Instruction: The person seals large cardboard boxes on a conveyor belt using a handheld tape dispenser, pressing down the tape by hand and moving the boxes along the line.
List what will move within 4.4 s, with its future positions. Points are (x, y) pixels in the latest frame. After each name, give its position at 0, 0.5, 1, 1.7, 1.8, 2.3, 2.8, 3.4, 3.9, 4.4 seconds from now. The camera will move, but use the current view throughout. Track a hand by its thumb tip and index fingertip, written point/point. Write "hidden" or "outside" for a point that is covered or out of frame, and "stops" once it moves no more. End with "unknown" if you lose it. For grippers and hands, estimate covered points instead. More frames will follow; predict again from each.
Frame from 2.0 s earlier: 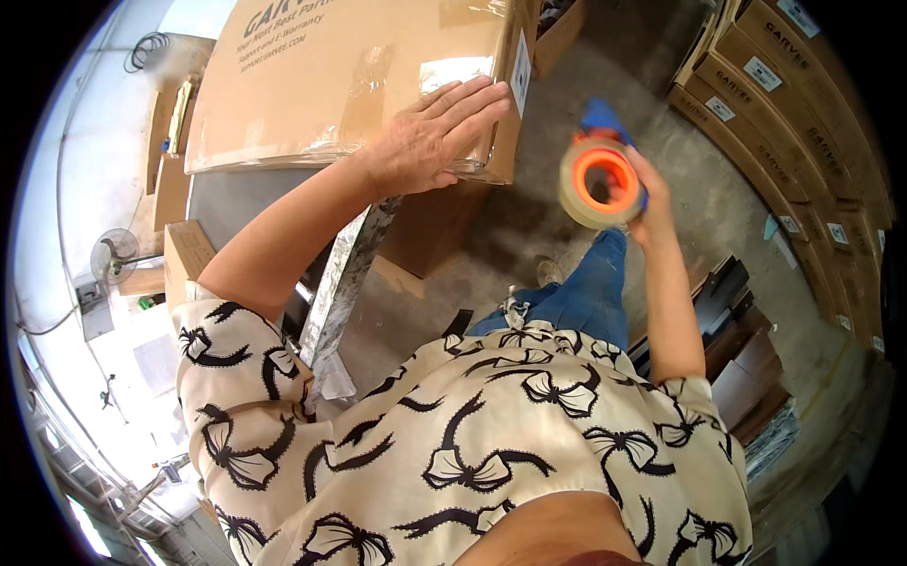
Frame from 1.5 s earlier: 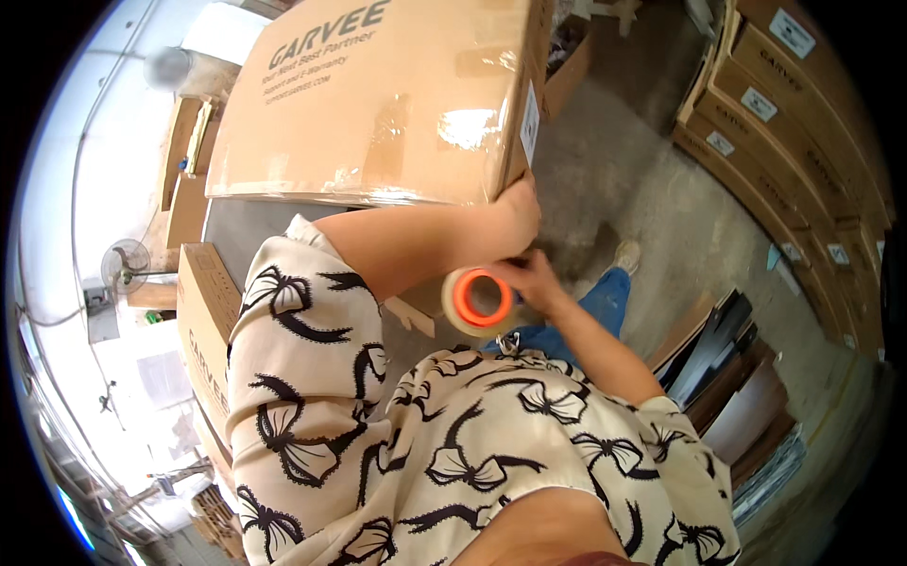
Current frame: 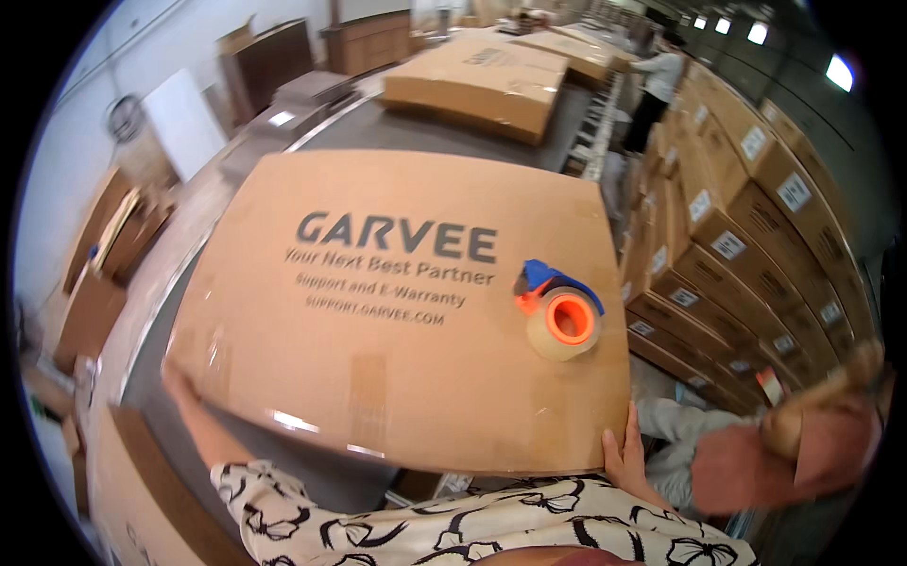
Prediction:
blue and orange tape dispenser: (563, 311) (563, 311) (563, 311) (563, 311) (563, 311) (563, 311) (526, 159) (499, 281) stops
large GARVEE cardboard box: (397, 304) (443, 296) (458, 282) (450, 277) (450, 270) (489, 275) (466, 340) (466, 321) (490, 353) (543, 346)
left hand: (167, 354)/(173, 353) (179, 378)/(189, 379) (251, 555)/(260, 561) (259, 518)/(281, 538) (259, 519)/(282, 536) outside (428, 537)/(395, 536) (247, 411)/(233, 410) (240, 486)/(236, 478) outside
right hand: (610, 437)/(633, 406) (636, 406)/(647, 379) (647, 247)/(640, 242) (664, 247)/(655, 247) (664, 249)/(655, 251) (609, 169)/(603, 174) (504, 150)/(493, 132) (647, 328)/(661, 300) (619, 361)/(634, 327) (638, 275)/(625, 257)

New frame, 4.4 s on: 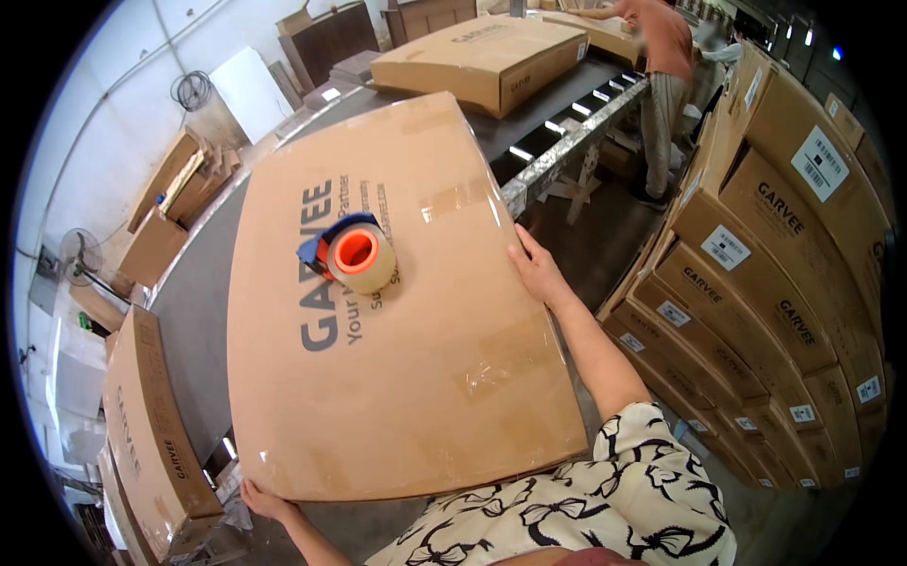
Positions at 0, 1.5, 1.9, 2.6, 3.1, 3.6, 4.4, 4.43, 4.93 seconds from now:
blue and orange tape dispenser: (354, 255) (354, 255) (354, 255) (354, 255) (385, 181) (604, 250) (532, 253) (549, 263) (564, 289)
large GARVEE cardboard box: (390, 304) (415, 294) (396, 272) (353, 257) (369, 259) (360, 267) stops
left hand: (244, 480)/(241, 475) (340, 541)/(349, 531) (314, 512)/(322, 505) (298, 429)/(288, 425) (411, 379)/(374, 354) (476, 304)/(444, 256) (480, 292)/(452, 253) (481, 292)/(453, 252) (506, 264)/(507, 215)
right hand: (509, 247)/(512, 227) (620, 246)/(605, 243) (593, 218)/(577, 221) (379, 162)/(360, 146) (402, 173)/(411, 170) (617, 245)/(600, 246) (529, 265)/(538, 235) (544, 283)/(550, 249) (542, 297)/(551, 282)

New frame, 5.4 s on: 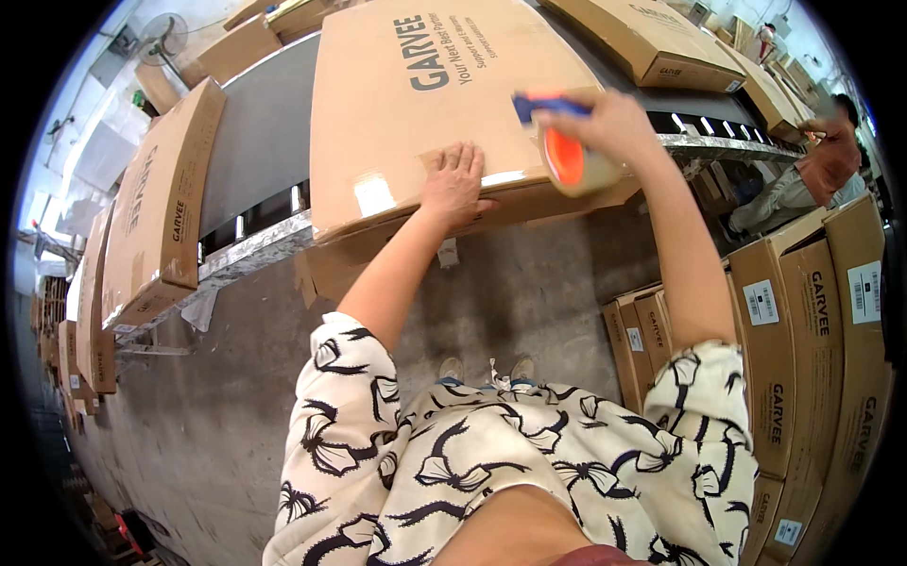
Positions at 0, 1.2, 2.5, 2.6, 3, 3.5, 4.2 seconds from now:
blue and orange tape dispenser: (571, 143) (465, 268) (667, 236) (675, 206) (642, 251) (638, 252) (656, 218)
left hand: (487, 205)/(473, 149) (425, 222)/(423, 164) (608, 198)/(622, 156) (621, 194)/(636, 160) (627, 188)/(636, 159) (623, 158)/(599, 135) (600, 190)/(616, 159)
right hand: (538, 133)/(560, 119) (456, 302)/(485, 258) (681, 229)/(663, 227) (686, 199)/(667, 196) (645, 240)/(631, 219) (649, 240)/(628, 235) (674, 215)/(655, 212)

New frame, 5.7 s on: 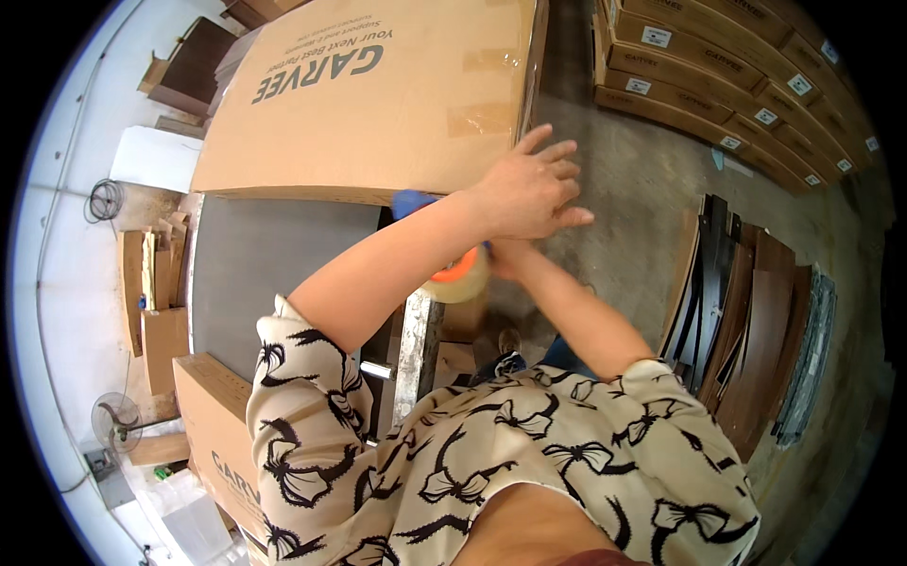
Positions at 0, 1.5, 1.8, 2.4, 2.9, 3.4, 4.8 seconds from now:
blue and orange tape dispenser: (449, 258) (664, 246) (664, 184) (661, 89) outside outside outside
large GARVEE cardboard box: (383, 92) (387, 86) (383, 93) (365, 89) (383, 91) (385, 112) (324, 62)
left hand: (570, 217)/(566, 186) (526, 156)/(524, 101) (535, 30)/outside outside (530, 71)/(489, 72) (477, 227)/(487, 270) outside
right hand: (451, 217)/(440, 218) (679, 233)/(664, 231) (679, 172)/(666, 170) (676, 79)/(664, 86) outside outside outside

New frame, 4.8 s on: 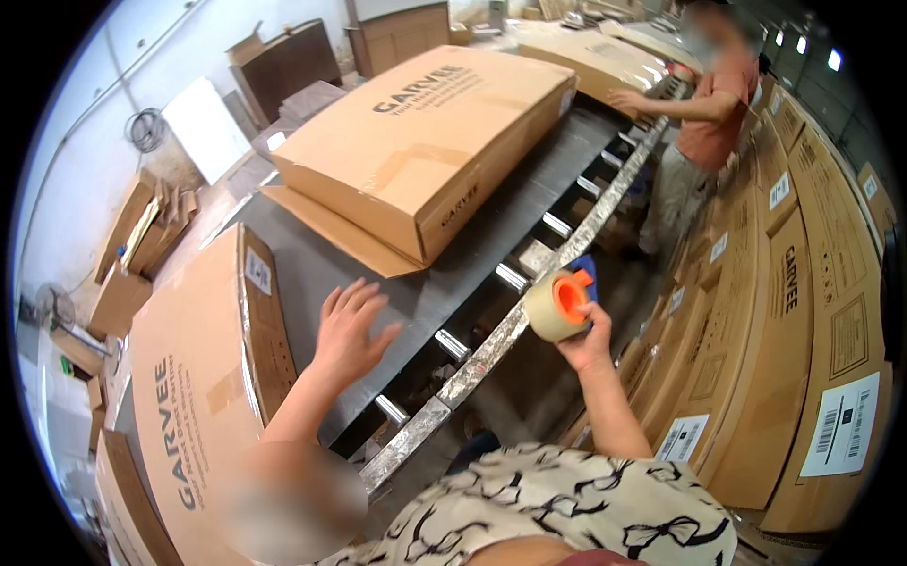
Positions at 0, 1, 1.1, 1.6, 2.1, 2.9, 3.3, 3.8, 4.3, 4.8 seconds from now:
blue and orange tape dispenser: (563, 300) (491, 102) (487, 110) (487, 110) (487, 110) (487, 110) (487, 110) (487, 110) (487, 110) (498, 112)
large GARVEE cardboard box: (425, 149) (425, 149) (425, 149) (459, 132) (456, 140) (426, 171) (423, 170) (435, 172) (450, 167) (450, 167)
left hand: (395, 328)/(383, 302) (476, 197)/(465, 166) (474, 199)/(466, 170) (485, 203)/(474, 181) (482, 206)/(458, 179) (495, 190)/(461, 181) (495, 187)/(466, 175) (502, 175)/(489, 162) (512, 172)/(488, 152) (521, 170)/(499, 143)
right hand: (585, 304)/(568, 286) (483, 108)/(481, 112) (495, 87)/(492, 91) (551, 80)/(559, 87) (580, 83)/(594, 98) (378, 84)/(384, 82) (378, 84)/(384, 83) (379, 97)/(383, 95) (498, 83)/(513, 96) (506, 118)/(524, 126)

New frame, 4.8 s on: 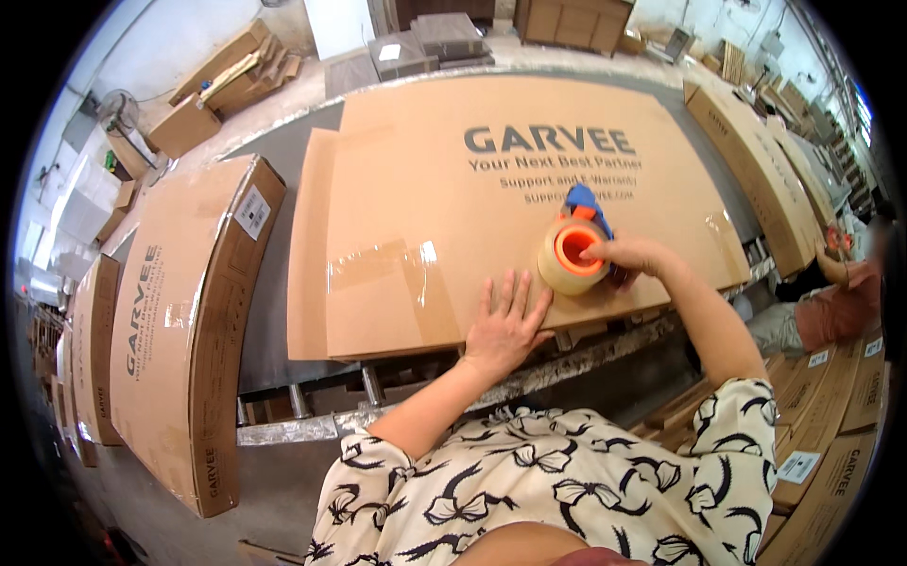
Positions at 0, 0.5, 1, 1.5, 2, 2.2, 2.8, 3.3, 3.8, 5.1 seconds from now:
blue and orange tape dispenser: (577, 245) (651, 209) (671, 215) (667, 211) (667, 210) (667, 208) (669, 207) (734, 290) (748, 305) (714, 339)
left hand: (548, 334)/(548, 289) (543, 343)/(541, 299) (530, 342)/(534, 313) (530, 335)/(535, 310) (527, 331)/(536, 310) (527, 332)/(536, 309) (538, 345)/(534, 305) (620, 309)/(632, 278) (689, 297)/(697, 272) (666, 314)/(670, 305)
right hand: (584, 253)/(600, 268) (663, 219)/(654, 214) (680, 235)/(666, 229) (671, 233)/(666, 220) (671, 232)/(668, 216) (671, 230)/(667, 216) (675, 228)/(669, 213) (748, 299)/(744, 298) (749, 298)/(752, 283) (700, 350)/(711, 327)

